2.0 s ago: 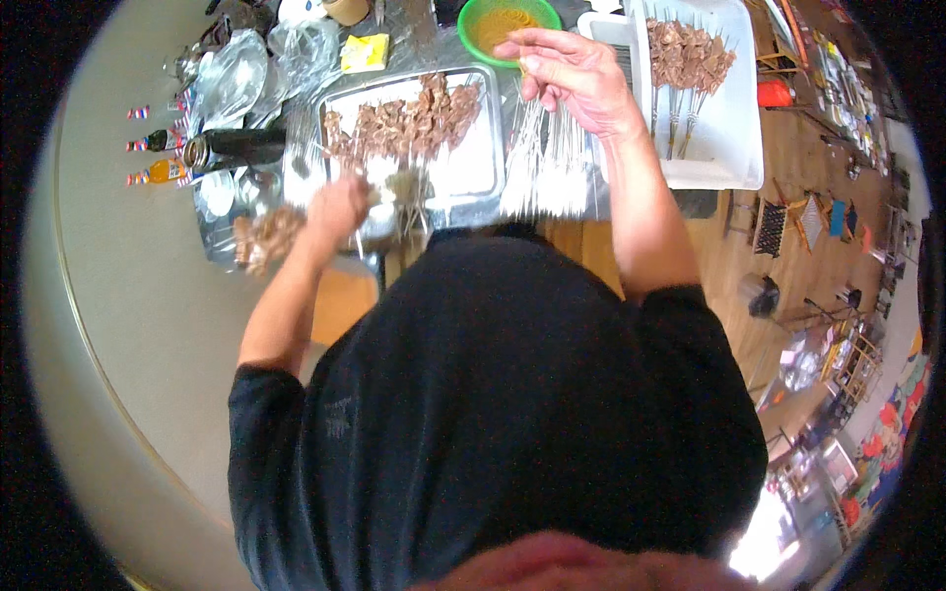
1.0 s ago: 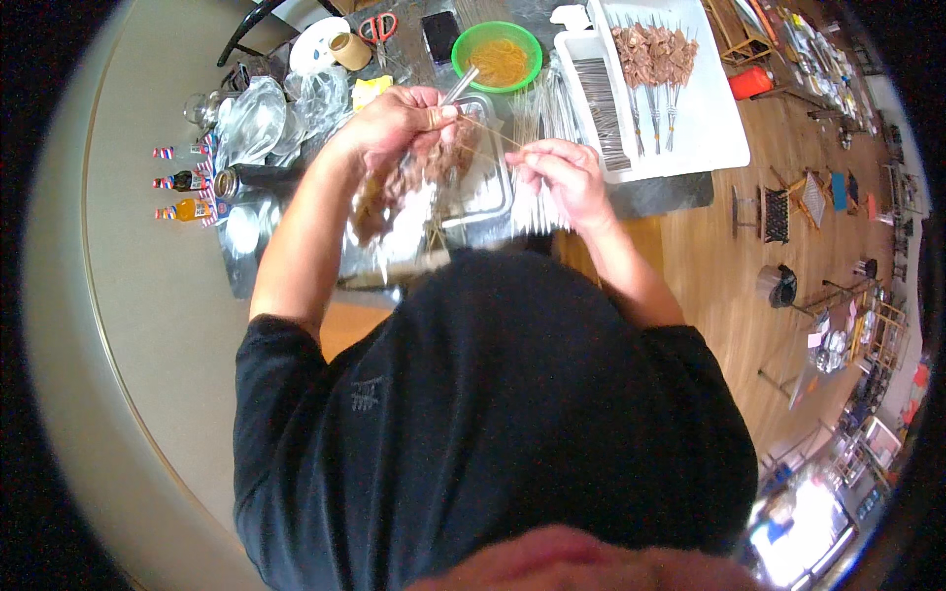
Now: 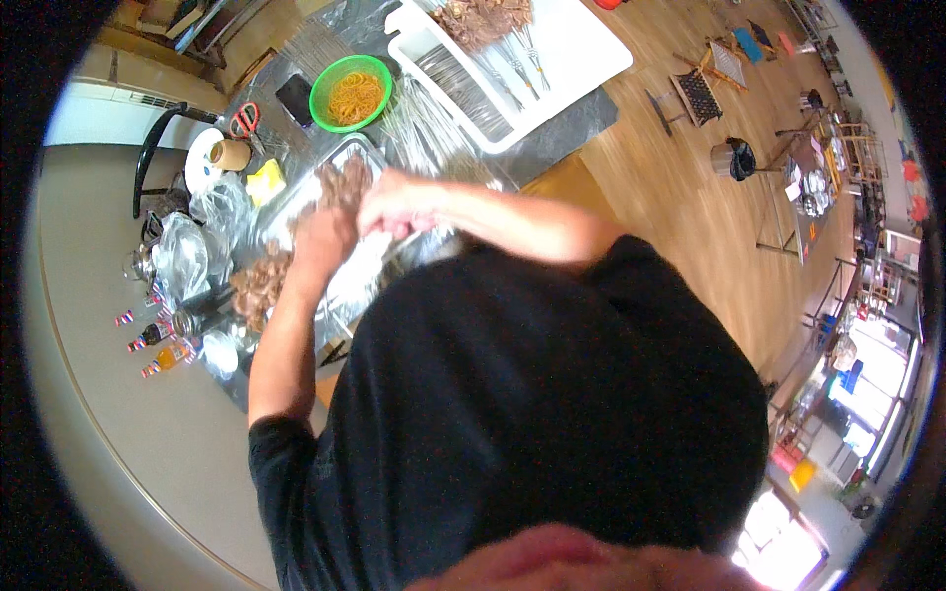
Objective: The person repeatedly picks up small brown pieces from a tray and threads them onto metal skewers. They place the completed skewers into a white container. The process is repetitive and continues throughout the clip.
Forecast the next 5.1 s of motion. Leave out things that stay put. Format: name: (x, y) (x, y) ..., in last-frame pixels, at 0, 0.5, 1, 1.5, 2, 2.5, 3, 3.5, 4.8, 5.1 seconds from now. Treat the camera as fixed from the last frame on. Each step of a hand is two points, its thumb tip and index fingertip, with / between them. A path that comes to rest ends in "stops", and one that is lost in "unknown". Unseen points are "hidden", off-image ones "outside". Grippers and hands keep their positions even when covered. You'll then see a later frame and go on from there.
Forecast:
bundle of meat skewers: (268, 282) (279, 275) (418, 69) (506, 19) hidden hidden hidden hidden hidden hidden
bundle of meat skewers: hidden hidden hidden hidden (322, 235) (321, 246) (320, 244) (317, 253) (291, 246) (219, 180)
left hand: (349, 225)/(348, 217) (364, 219)/(362, 219) (484, 192)/(488, 169) (336, 265)/(321, 253) (346, 277)/(336, 295) (341, 273)/(349, 272) (357, 255)/(365, 257) (346, 281)/(354, 286) (316, 282)/(328, 274) (256, 199)/(262, 178)
right hand: (370, 220)/(382, 212) (381, 184)/(388, 187) (451, 107)/(442, 123) (522, 45)/(538, 35) (413, 192)/(414, 188) (380, 239)/(388, 238) (365, 249)/(367, 248) (382, 223)/(390, 227) (361, 225)/(368, 221) (325, 165)/(303, 202)

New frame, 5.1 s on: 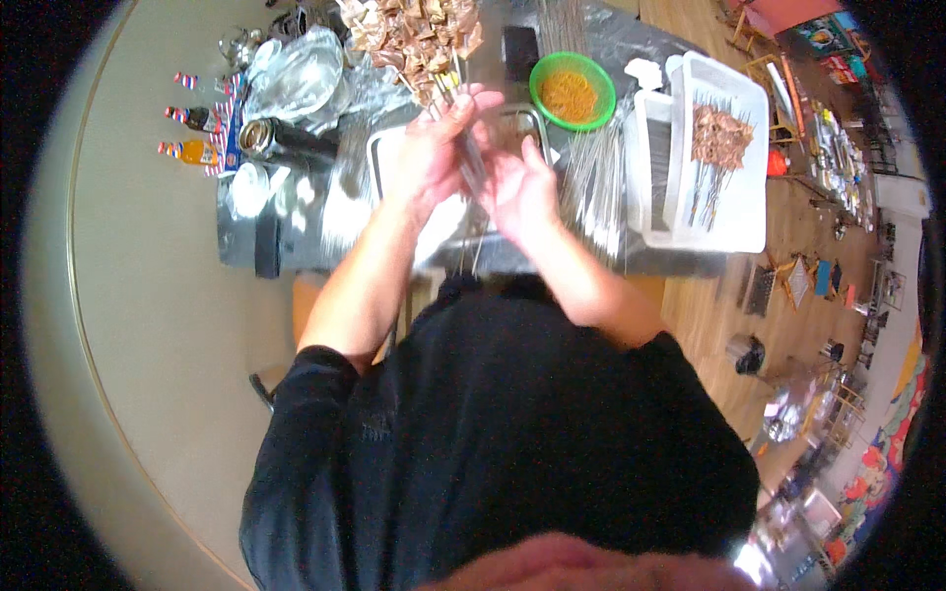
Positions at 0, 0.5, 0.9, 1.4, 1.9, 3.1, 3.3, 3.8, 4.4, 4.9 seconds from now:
bundle of meat skewers: (418, 47) (486, 48) (492, 55) (492, 50) (504, 57) (494, 68) (505, 72) (517, 78) (517, 87) (517, 102)
left hand: (465, 105)/(479, 92) (514, 147)/(527, 147) (491, 156)/(510, 167) (480, 149)/(499, 162) (484, 156)/(500, 174) (488, 169)/(496, 187) (479, 169)/(491, 182) (485, 168)/(495, 179) (485, 168)/(495, 177) (451, 161)/(468, 181)
right hand: (532, 135)/(483, 144) (554, 107)/(532, 109) (516, 125)/(516, 120) (517, 125)/(516, 118) (516, 126)/(512, 124) (504, 143)/(492, 133) (497, 138)/(491, 139) (494, 142)/(485, 136) (476, 136)/(480, 149) (463, 156)/(459, 155)

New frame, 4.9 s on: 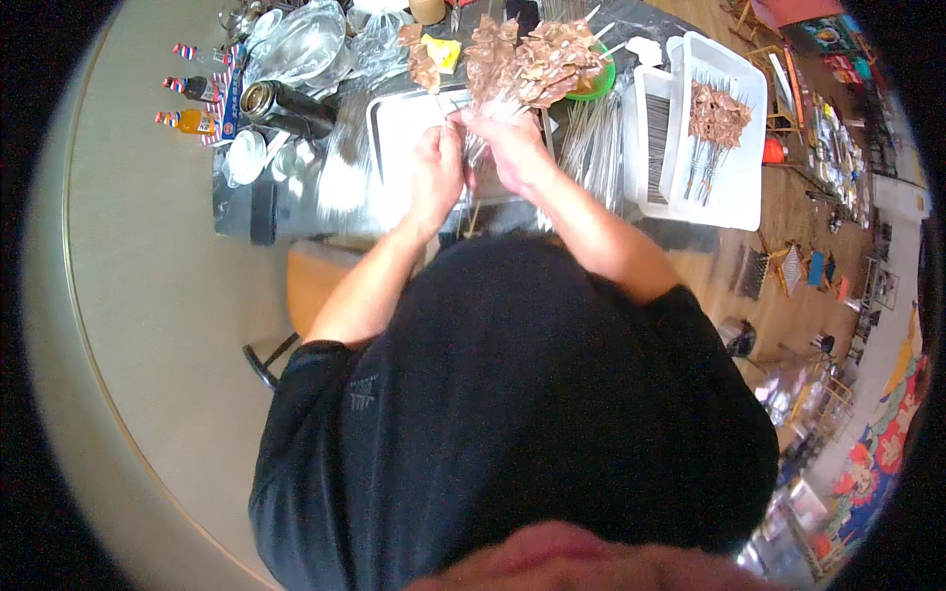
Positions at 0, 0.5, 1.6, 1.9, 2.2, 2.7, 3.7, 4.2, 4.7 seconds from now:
bundle of meat skewers: (520, 71) (498, 77) (411, 193) (333, 219) (292, 218) (313, 210) (418, 197) (387, 158) (388, 168)
yellow rubber band: hidden hidden hidden hidden hidden (577, 77) (533, 150) hidden hidden
left hand: (454, 123)/(469, 144) (439, 163)/(427, 164) (500, 199)/(503, 176) (414, 188)/(410, 190) (377, 197)/(370, 203) (393, 200)/(388, 204) (536, 141)/(517, 163) (524, 166)/(507, 167) (511, 177)/(504, 177)
right hand: (467, 118)/(462, 117) (492, 126)/(494, 134) (504, 190)/(514, 198) (565, 86)/(565, 86) (570, 77)/(579, 77) (577, 70)/(578, 69) (535, 175)/(530, 167) (573, 165)/(567, 167) (536, 190)/(537, 197)

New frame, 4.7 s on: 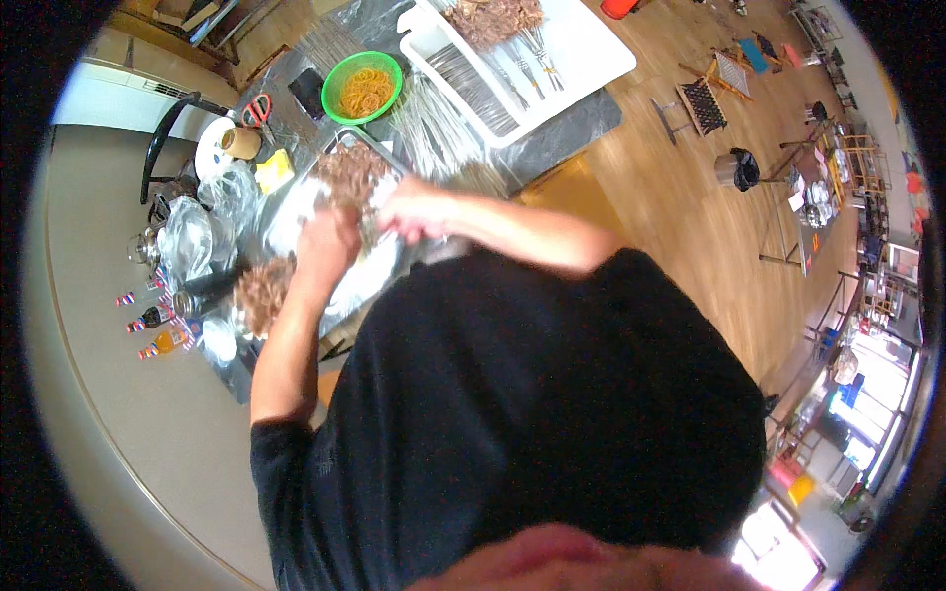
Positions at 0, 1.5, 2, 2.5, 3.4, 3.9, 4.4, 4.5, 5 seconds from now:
bundle of meat skewers: (269, 290) (338, 227) (335, 229) (306, 239) (265, 250) (284, 259) (252, 273) (265, 258) (273, 245)
yellow rubber band: hidden (415, 138) (412, 138) (396, 99) (417, 119) (401, 165) (305, 166) (285, 160) (337, 161)
left hand: (354, 222)/(355, 224) (392, 143)/(383, 157) (361, 145)/(372, 133) (354, 162)/(357, 166) (239, 201)/(251, 199) (269, 263)/(266, 247) (219, 233)/(232, 232) (244, 215)/(255, 216) (311, 177)/(318, 178)
right hand: (381, 215)/(388, 218) (429, 122)/(423, 129) (427, 96)/(422, 104) (396, 88)/(374, 85) (400, 115)/(394, 111) (388, 161)/(391, 157) (314, 190)/(300, 158) (296, 189)/(274, 146) (347, 174)/(342, 161)

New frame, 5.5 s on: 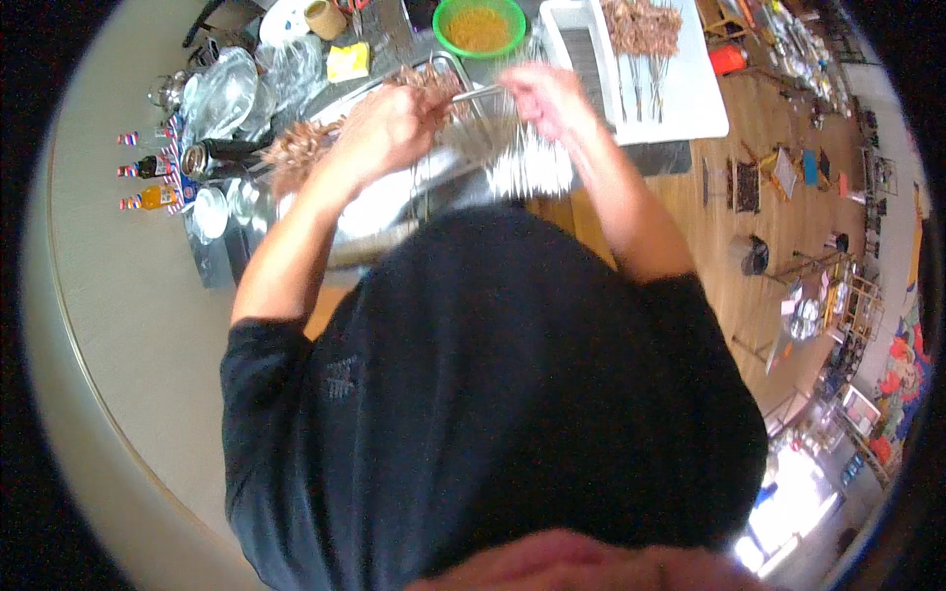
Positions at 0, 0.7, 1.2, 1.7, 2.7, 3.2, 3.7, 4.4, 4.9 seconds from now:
bundle of meat skewers: (310, 148) (320, 163) (333, 153) (620, 61) hidden hidden hidden hidden hidden
bunch of meat skewers: (426, 83) (426, 83) (426, 83) (426, 83) (426, 83) (437, 99) (443, 100) (464, 74) (429, 97)
small bunch of meat skewers: hidden hidden hidden hidden (399, 134) (401, 133) (405, 138) (358, 135) (349, 142)
left hand: (437, 111)/(446, 104) (433, 134)/(430, 138) (441, 156)/(438, 156) (606, 176)/(615, 160) (383, 183)/(364, 188) (412, 185)/(402, 198) (424, 182)/(415, 188) (357, 194)/(353, 193) (360, 192)/(354, 191)
right hand: (502, 76)/(502, 81) (474, 114)/(481, 118) (473, 117)/(476, 124) (633, 109)/(605, 89) (484, 146)/(491, 131) (466, 149)/(479, 134) (467, 145)/(474, 155) (508, 116)/(522, 125) (453, 72)/(458, 66)

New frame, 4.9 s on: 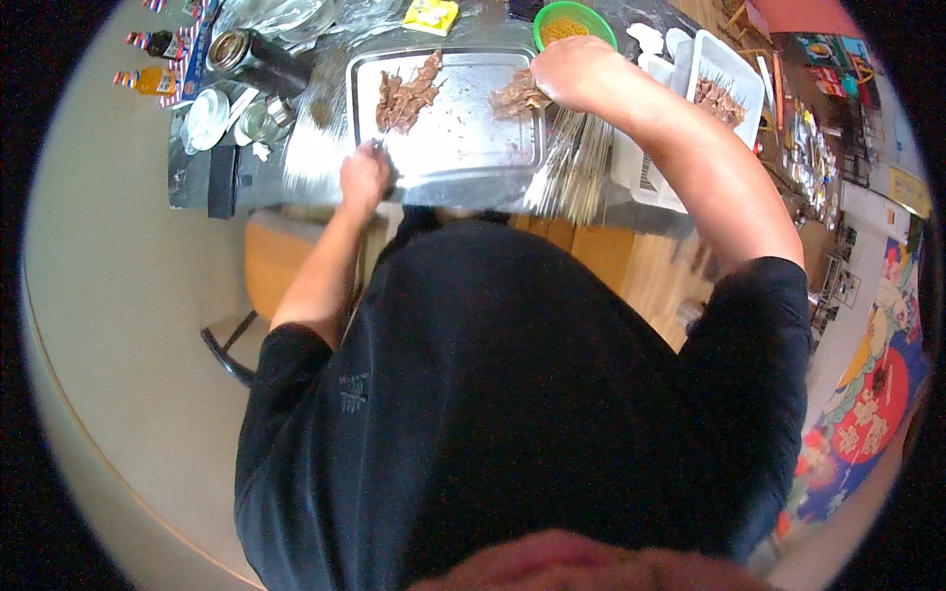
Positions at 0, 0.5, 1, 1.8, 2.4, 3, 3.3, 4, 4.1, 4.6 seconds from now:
bunch of meat skewers: (522, 93) (523, 74) (496, 116) outside (578, 5) outside (561, 2) (578, 26) (583, 31) (527, 37)
small bunch of meat skewers: (404, 98) (399, 100) (426, 101) stops
left hand: (384, 153)/(376, 150) (386, 138)/(389, 145) (489, 155)/(497, 167) (590, 78)/(595, 71) (548, 106)/(562, 116) (534, 101)/(552, 118) (529, 105)/(543, 121) (517, 109)/(530, 126) (510, 105)/(529, 126) (451, 104)/(482, 134)
right hand: (562, 83)/(565, 78) (582, 108)/(589, 111) (500, 167)/(489, 176) (604, 109)/(559, 104) (590, 89)/(583, 78) (579, 87)/(571, 78) (566, 82)/(558, 76) (544, 94)/(541, 81) (542, 95)/(541, 82) (483, 99)/(475, 104)

